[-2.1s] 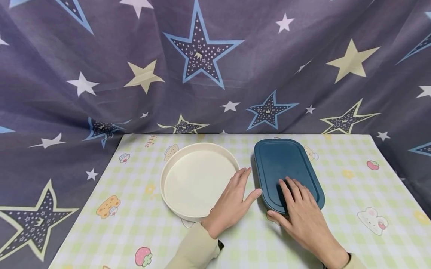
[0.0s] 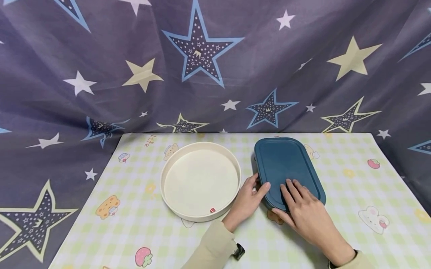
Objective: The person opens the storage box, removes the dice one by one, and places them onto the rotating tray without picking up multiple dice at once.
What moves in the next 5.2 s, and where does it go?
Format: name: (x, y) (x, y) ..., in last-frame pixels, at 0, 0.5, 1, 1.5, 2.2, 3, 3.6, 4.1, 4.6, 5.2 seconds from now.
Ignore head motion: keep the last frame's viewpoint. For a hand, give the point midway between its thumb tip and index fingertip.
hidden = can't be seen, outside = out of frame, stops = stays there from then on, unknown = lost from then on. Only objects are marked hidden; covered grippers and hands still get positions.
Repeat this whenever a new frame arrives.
dark teal box lid: (289, 173) (290, 171) (296, 167) (306, 163) (318, 159) (327, 158) (327, 166) (329, 166) (333, 165) (339, 170)
right hand: (271, 196) (275, 192) (286, 186) (304, 178) (325, 177) (344, 173) (343, 178) (345, 178) (354, 177) (363, 181)

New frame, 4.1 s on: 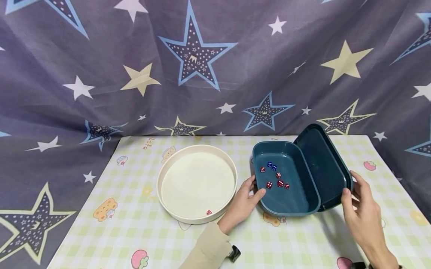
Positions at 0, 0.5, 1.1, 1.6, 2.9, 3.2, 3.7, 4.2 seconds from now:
dark teal box lid: (323, 167) (328, 167) (334, 171) (331, 179) stops
left hand: (253, 180) (253, 180) (253, 180) (252, 180) (220, 171) (202, 172) (176, 176) (157, 176)
right hand: (340, 179) (348, 178) (357, 182) (355, 185) (308, 166) (294, 166) (278, 164) (273, 161)

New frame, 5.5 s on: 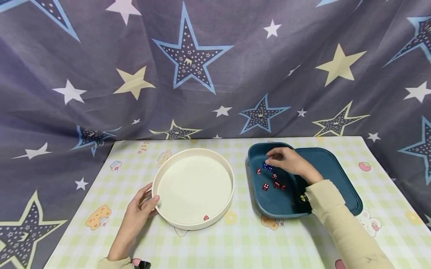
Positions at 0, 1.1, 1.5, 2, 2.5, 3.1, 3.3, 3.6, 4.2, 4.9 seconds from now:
blue die: (265, 166) (264, 165) (263, 162) (261, 158) (254, 157) (242, 158) (237, 158) (230, 160) (220, 164) (210, 174)
right hand: (260, 159) (257, 165) (258, 161) (255, 157) (249, 156) (237, 155) (232, 156) (225, 158) (216, 161) (205, 171)

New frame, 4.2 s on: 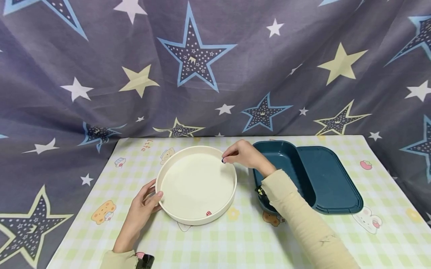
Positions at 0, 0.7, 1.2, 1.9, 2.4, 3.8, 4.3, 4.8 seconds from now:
blue die: (223, 161) (213, 170) (210, 174) stops
right hand: (218, 159) (208, 168) (204, 173) (204, 173) (209, 165) (239, 156) (247, 156) (252, 160)

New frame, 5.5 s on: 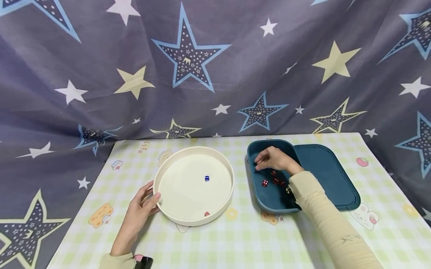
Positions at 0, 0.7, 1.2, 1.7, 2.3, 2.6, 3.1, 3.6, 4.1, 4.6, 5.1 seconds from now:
red die: (257, 168) (255, 168) (255, 161) (251, 155) (239, 151) (233, 154) (226, 159) (221, 164) (215, 171) (213, 181) (212, 184)
right hand: (251, 165) (250, 168) (249, 159) (246, 154) (233, 151) (227, 153) (220, 157) (215, 163) (209, 170) (207, 178) (206, 177)

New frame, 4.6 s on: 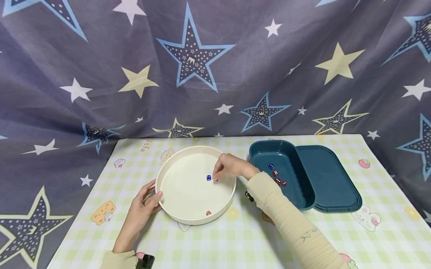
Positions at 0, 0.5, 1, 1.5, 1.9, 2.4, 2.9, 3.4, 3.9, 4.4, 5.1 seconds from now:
right hand: (209, 177) (208, 176) (213, 168) (223, 162) (231, 158) (244, 156) (253, 157) (258, 159) (260, 162) stops

